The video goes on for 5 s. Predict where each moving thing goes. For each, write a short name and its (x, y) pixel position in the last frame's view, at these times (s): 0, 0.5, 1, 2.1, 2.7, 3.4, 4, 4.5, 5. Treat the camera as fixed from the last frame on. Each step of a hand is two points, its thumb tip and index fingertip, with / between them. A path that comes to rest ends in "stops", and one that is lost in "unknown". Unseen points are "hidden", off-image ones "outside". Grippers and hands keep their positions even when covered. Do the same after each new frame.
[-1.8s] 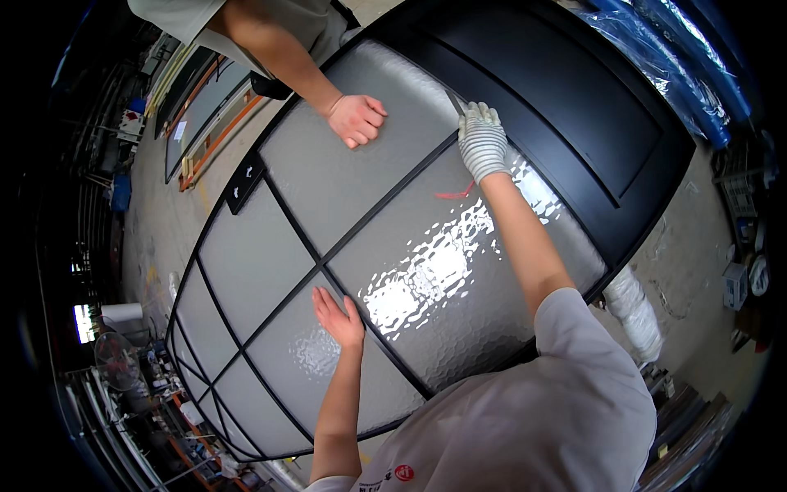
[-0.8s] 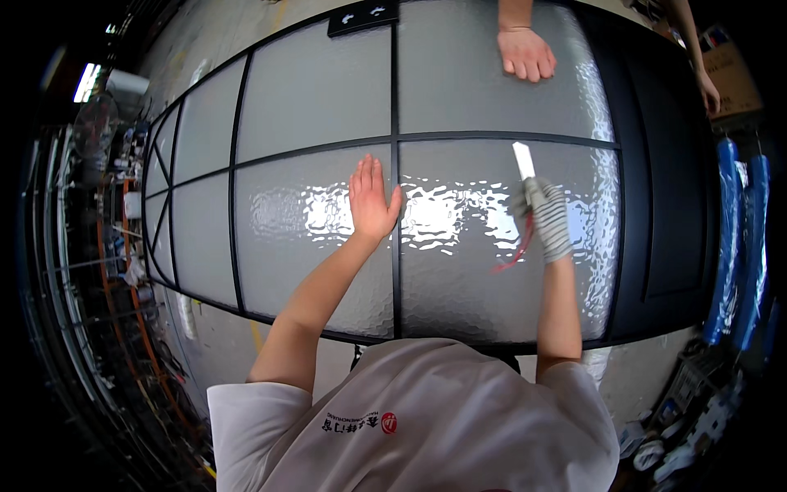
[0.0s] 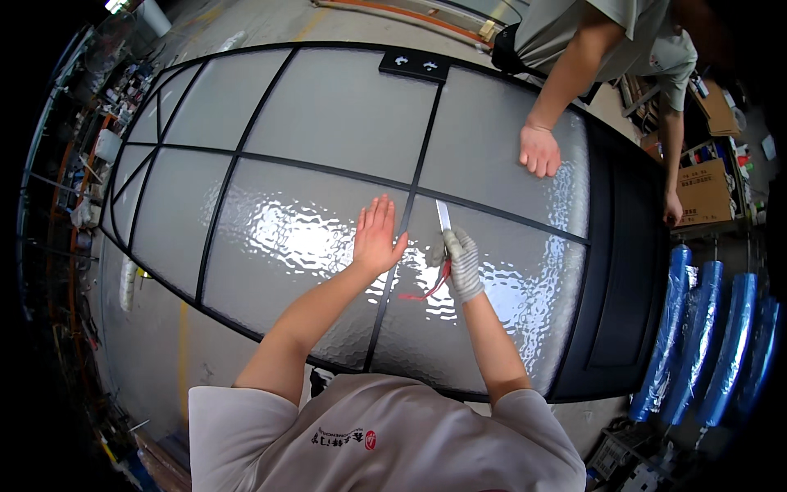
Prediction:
metal utility knife with red cord: (445, 226) (490, 341) (480, 334) (316, 346) (221, 301) (218, 297) (218, 298) (221, 301) (280, 328)
right hand: (447, 232)/(440, 238) (478, 341)/(478, 340) (478, 329)/(479, 331) (312, 331)/(312, 324) (224, 303)/(226, 297) (220, 299)/(221, 294) (218, 301)/(220, 295) (222, 300)/(225, 295) (279, 324)/(284, 322)

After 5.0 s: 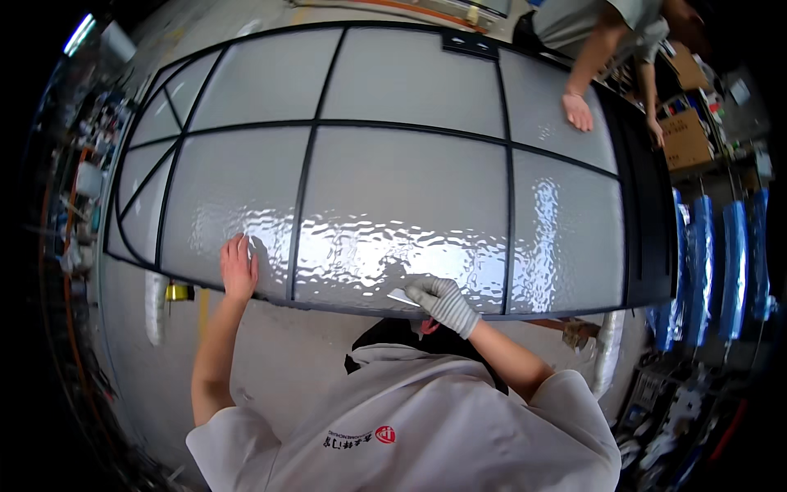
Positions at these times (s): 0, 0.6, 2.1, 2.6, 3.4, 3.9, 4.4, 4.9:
metal utility knife with red cord: (409, 298) (537, 302) (558, 287) (557, 288) (639, 288) (633, 281) stops
left hand: (256, 254)/(249, 240) (599, 458)/(614, 434) unknown
right hand: (412, 291)/(410, 290) (540, 298)/(536, 296) (562, 288)/(560, 290) (561, 289)/(560, 291) (647, 285)/(633, 286) (642, 278)/(634, 278) (639, 275)/(632, 283) (634, 276)/(631, 290)

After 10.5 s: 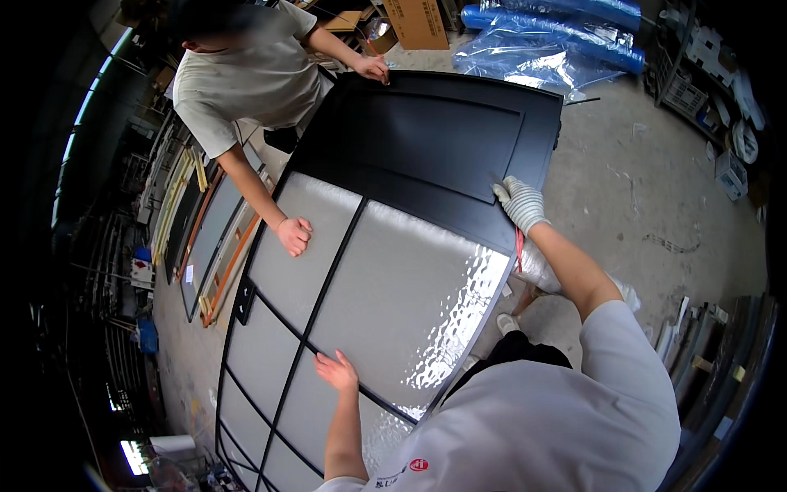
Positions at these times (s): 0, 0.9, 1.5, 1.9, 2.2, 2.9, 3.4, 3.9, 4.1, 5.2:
metal utility knife with red cord: (500, 188) (536, 123) (537, 127) (532, 169) (498, 239) (482, 273) (494, 261) (476, 287) (462, 312) (671, 315)
left hand: (337, 351)/(317, 354) (343, 358)/(321, 361) (347, 358)/(324, 360) (350, 349)/(328, 354) (351, 348)/(329, 353) (352, 346)/(329, 351) (352, 345)/(330, 349) (370, 342)/(345, 333) (368, 343)/(343, 334) (520, 256)/(490, 241)
right hand: (496, 187)/(507, 188) (532, 122)/(527, 124) (533, 120)/(530, 124) (528, 157)/(525, 161) (492, 240)/(495, 244) (480, 278)/(482, 273) (489, 269)/(494, 264) (471, 293)/(480, 288) (456, 318)/(467, 312) (669, 317)/(662, 323)

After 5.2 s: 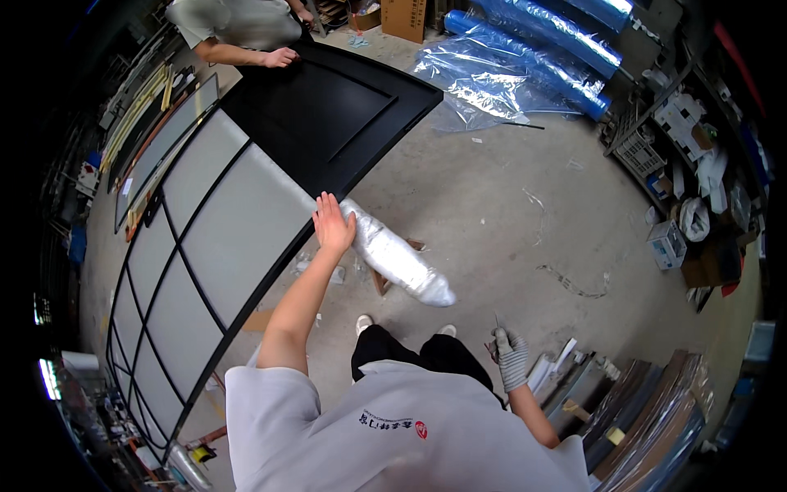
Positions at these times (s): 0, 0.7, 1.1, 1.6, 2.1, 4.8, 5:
metal utility knife with red cord: (502, 330) (560, 241) (542, 174) (504, 81) (441, 47) (147, 190) (122, 200)
left hand: (351, 217)/(327, 196) (351, 215)/(324, 203) (354, 206)/(330, 202) (438, 113)/(419, 106) (381, 71)/(362, 68) (159, 191)/(157, 194) (149, 215)/(146, 220)
right hand: (496, 330)/(490, 335) (559, 240)/(554, 250) (542, 174)/(542, 183) (503, 82)/(503, 87) (441, 48)/(443, 52) (147, 190)/(150, 191) (123, 198)/(124, 201)

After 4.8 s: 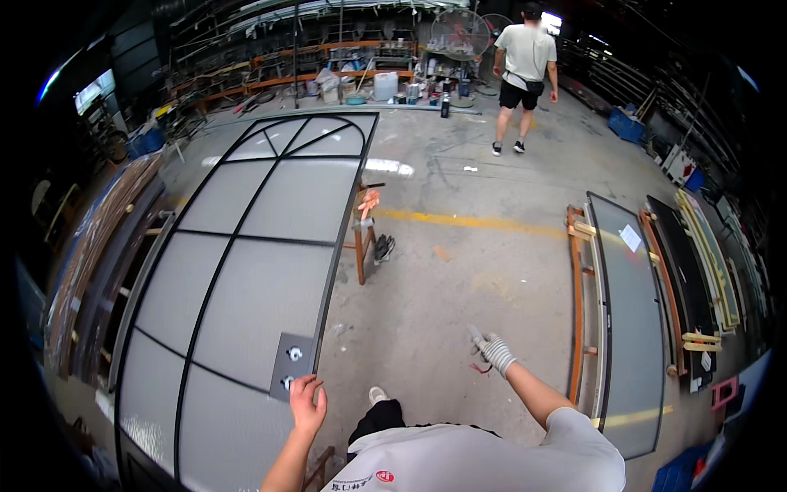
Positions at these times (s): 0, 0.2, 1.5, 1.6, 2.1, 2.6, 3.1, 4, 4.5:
metal utility knife with red cord: (478, 338) (511, 269) (321, 310) (321, 312) (320, 334) (321, 336) (325, 336) hidden hidden
left hand: (325, 393)/(323, 385) (330, 342)/(328, 332) (308, 404)/(286, 402) (305, 406)/(284, 404) (300, 391)/(280, 385) (301, 393)/(278, 387) (304, 393)/(282, 390) (295, 384)/(274, 385) (297, 394)/(277, 390)
right hand: (475, 340)/(473, 343) (509, 276)/(508, 274) (320, 304)/(320, 304) (320, 307)/(320, 307) (316, 331)/(318, 326) (317, 332)/(323, 329) (320, 334)/(324, 331) (322, 341)/(320, 342) (322, 340)/(320, 342)

